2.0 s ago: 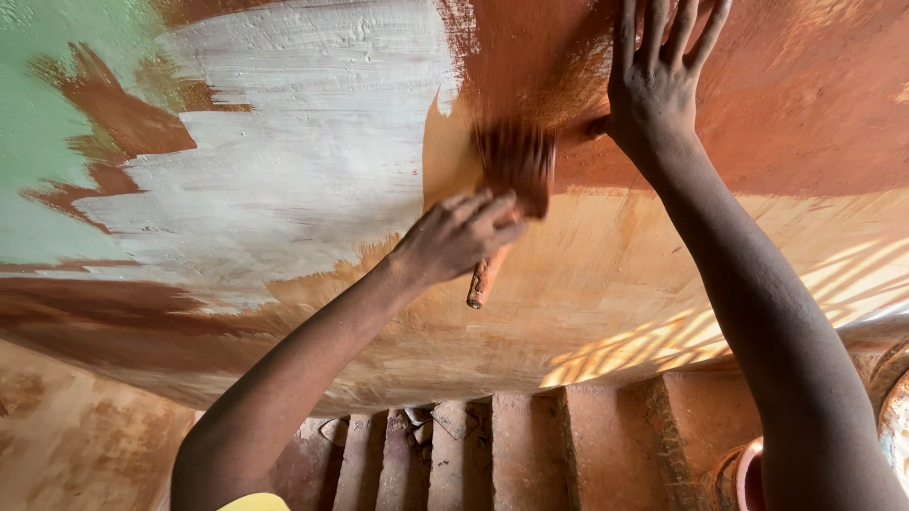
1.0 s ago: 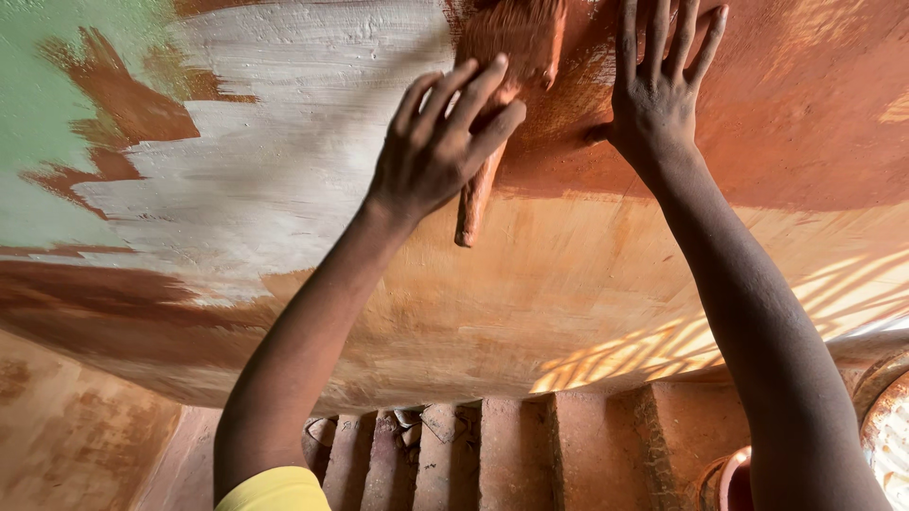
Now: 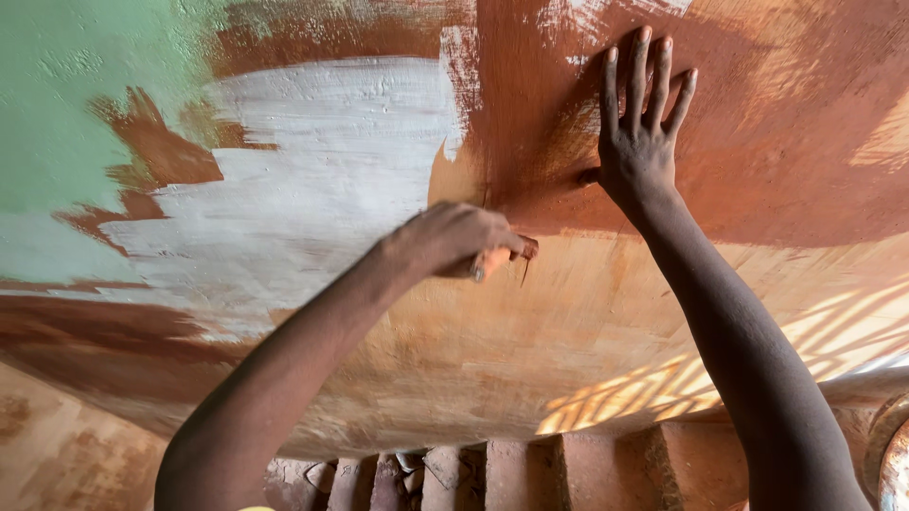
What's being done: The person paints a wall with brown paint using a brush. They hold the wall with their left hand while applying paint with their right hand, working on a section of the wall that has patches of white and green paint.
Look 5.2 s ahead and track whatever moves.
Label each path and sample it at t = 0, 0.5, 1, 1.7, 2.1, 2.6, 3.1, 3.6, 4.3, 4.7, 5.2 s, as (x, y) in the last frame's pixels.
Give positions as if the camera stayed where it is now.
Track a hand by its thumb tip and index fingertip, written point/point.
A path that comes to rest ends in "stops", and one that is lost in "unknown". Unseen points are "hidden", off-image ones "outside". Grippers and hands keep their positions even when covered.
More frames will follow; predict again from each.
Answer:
wide paintbrush coated in brown paint: (504, 247) (506, 165) (493, 70) (489, 116) (514, 204) (576, 208) (592, 205) (572, 249) (587, 334) (587, 394) (577, 393)
left hand: (501, 241)/(520, 245) (498, 184)/(521, 173) (478, 74)/(498, 66) (481, 127)/(500, 117) (507, 214)/(528, 200) (548, 237)/(557, 199) (527, 209)/(510, 142) (545, 219)/(518, 147) (531, 324)/(519, 290) (544, 345)/(531, 321) (531, 347)/(531, 331)
right hand: (606, 138)/(625, 57) (623, 125)/(622, 62) (613, 124)/(614, 64) (567, 169)/(610, 63) (524, 311)/(568, 197) (596, 279)/(596, 253) (627, 297)/(638, 262) (610, 305)/(624, 264) (580, 377)/(591, 355) (566, 420)/(586, 405) (574, 431)/(584, 403)

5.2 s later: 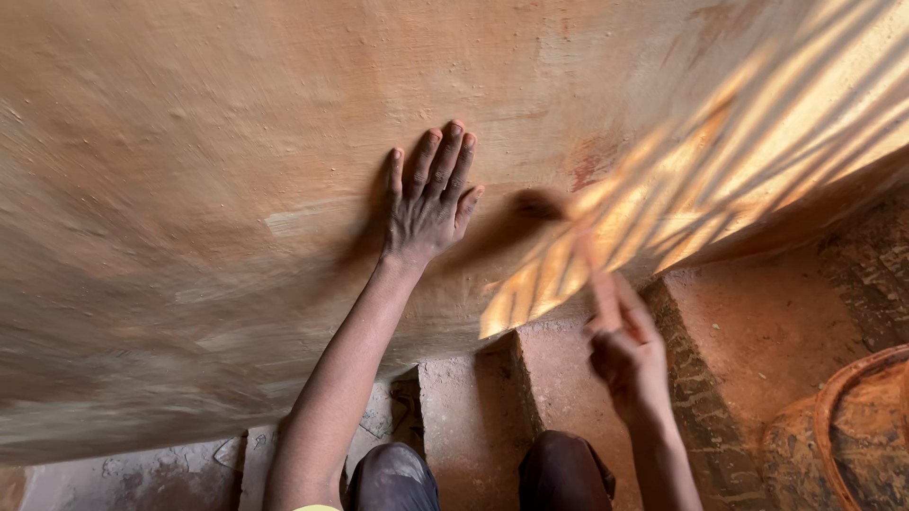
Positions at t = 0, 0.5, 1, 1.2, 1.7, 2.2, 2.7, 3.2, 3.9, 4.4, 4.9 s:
wide paintbrush coated in brown paint: (588, 255) (565, 285) (564, 281) (673, 257) (658, 229) (598, 184) hidden hidden hidden hidden hidden
left hand: (480, 188)/(470, 141) (482, 198)/(464, 151) (482, 193)/(473, 148) (485, 189)/(476, 145) (481, 166)/(481, 117) outside unknown
right hand: (596, 331)/(606, 274) (590, 346)/(580, 292) (584, 332)/(576, 281) (633, 308)/(673, 266) (627, 288)/(662, 238) (625, 291)/(634, 205) unknown

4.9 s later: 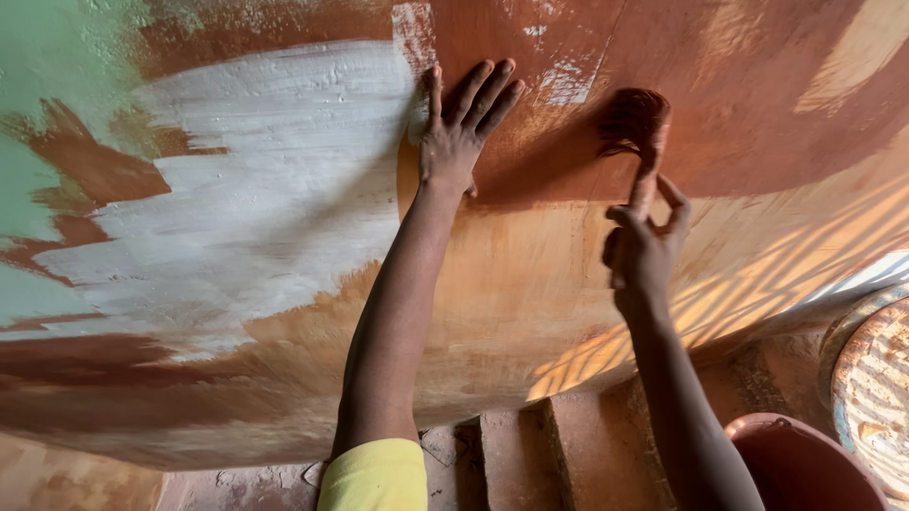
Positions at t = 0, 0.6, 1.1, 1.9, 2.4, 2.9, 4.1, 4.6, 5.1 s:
wide paintbrush coated in brown paint: (648, 170) (625, 170) (708, 208) (703, 233) (717, 241) (747, 254) (766, 229) (704, 225) (627, 203)
left hand: (470, 190)/(511, 83) (468, 188)/(514, 83) (505, 190)/(524, 70) (572, 198)/(643, 135) (626, 195)/(708, 144) (662, 206)/(750, 133) (631, 177)/(723, 120) (584, 196)/(639, 128) (527, 203)/(547, 135)
right hand: (614, 208)/(656, 178) (599, 219)/(637, 190) (676, 227)/(707, 213) (718, 259)/(712, 227) (739, 278)/(730, 239) (767, 292)/(756, 253) (792, 261)/(778, 222) (724, 254)/(708, 217) (626, 239)/(634, 208)

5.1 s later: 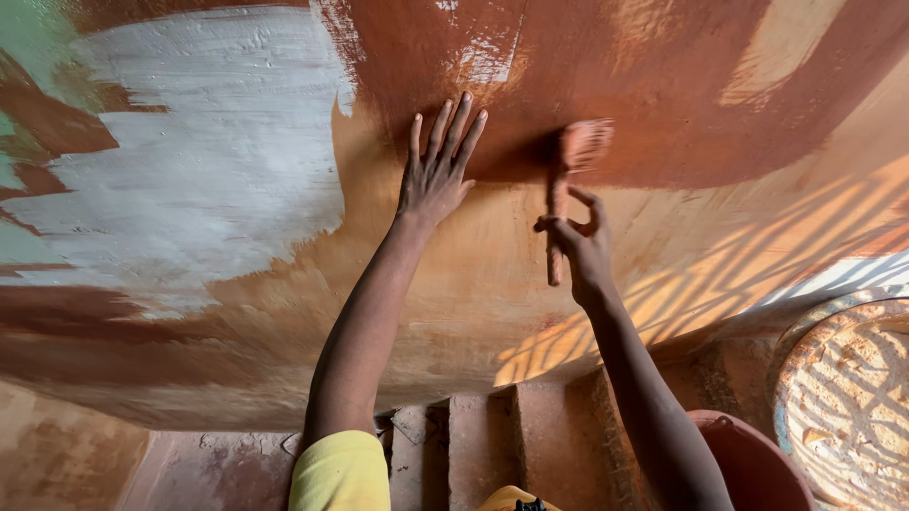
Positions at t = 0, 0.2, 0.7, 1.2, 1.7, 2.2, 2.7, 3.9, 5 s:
wide paintbrush coated in brown paint: (561, 187) (570, 203) (514, 213) (480, 222) (490, 189) (429, 173) (287, 186) (312, 178) (415, 206)
left hand: (473, 184)/(480, 114) (455, 188)/(447, 118) (453, 207)/(440, 139) (448, 211)/(434, 140) (490, 228)/(484, 184) (434, 203)/(431, 170) (318, 207)/(310, 190) (328, 198)/(317, 181) (405, 225)/(403, 209)
right hand: (556, 221)/(569, 193) (582, 236)/(584, 204) (527, 243)/(525, 211) (491, 247)/(491, 214) (486, 224)/(504, 199) (481, 206)/(487, 191) (447, 183)/(453, 166) (464, 103)/(454, 62) (461, 103)/(458, 65)

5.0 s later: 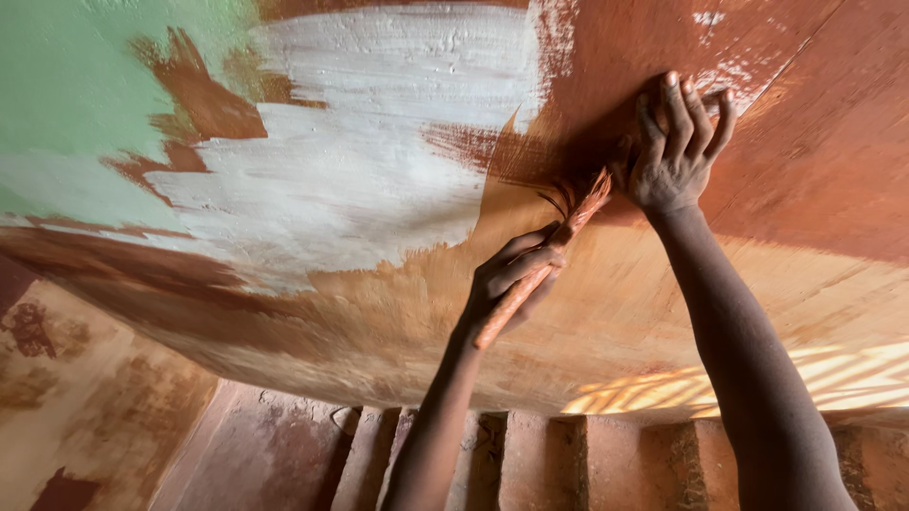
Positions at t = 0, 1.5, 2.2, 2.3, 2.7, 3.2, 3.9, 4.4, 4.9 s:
wide paintbrush coated in brown paint: (560, 241) (448, 162) (419, 105) (427, 116) (487, 156) (518, 205) (490, 156) (513, 218) (499, 123)
left hand: (542, 258)/(547, 243) (459, 203)/(463, 176) (437, 153)/(434, 127) (451, 171)/(459, 148) (473, 182)/(497, 166) (499, 221)/(523, 214) (485, 164)/(504, 149) (504, 219)/(531, 219) (495, 133)/(512, 123)
right hand: (633, 130)/(648, 88) (633, 132)/(645, 91) (633, 129)/(645, 88) (633, 131)/(644, 90) (633, 134)/(644, 93) (631, 127)/(645, 88) (634, 128)/(645, 87) (605, 138)/(641, 75) (662, 105)/(664, 41)

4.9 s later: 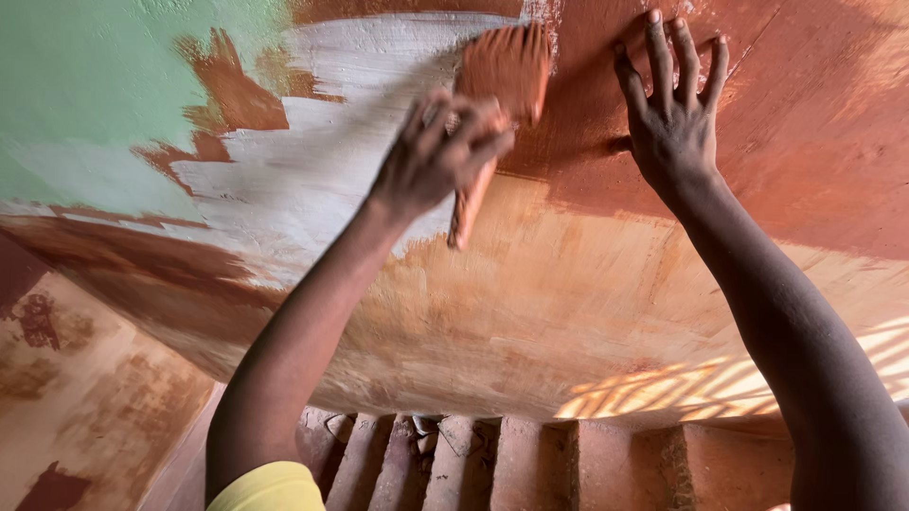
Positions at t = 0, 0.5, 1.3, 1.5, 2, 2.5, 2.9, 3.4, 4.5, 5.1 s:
wide paintbrush coated in brown paint: (490, 131) (514, 183) (686, 91) (687, 104) outside outside outside outside outside outside
left hand: (487, 140)/(501, 131) (512, 188)/(527, 176) (670, 127)/(670, 70) (673, 119)/(688, 81) outside outside (887, 170)/outside (875, 167)/(904, 101) (891, 158)/outside (884, 160)/outside
right hand: (638, 120)/(634, 65) (588, 136)/(613, 90) (712, 71)/(753, 51) (714, 95)/(772, 74) outside outside outside outside outside outside

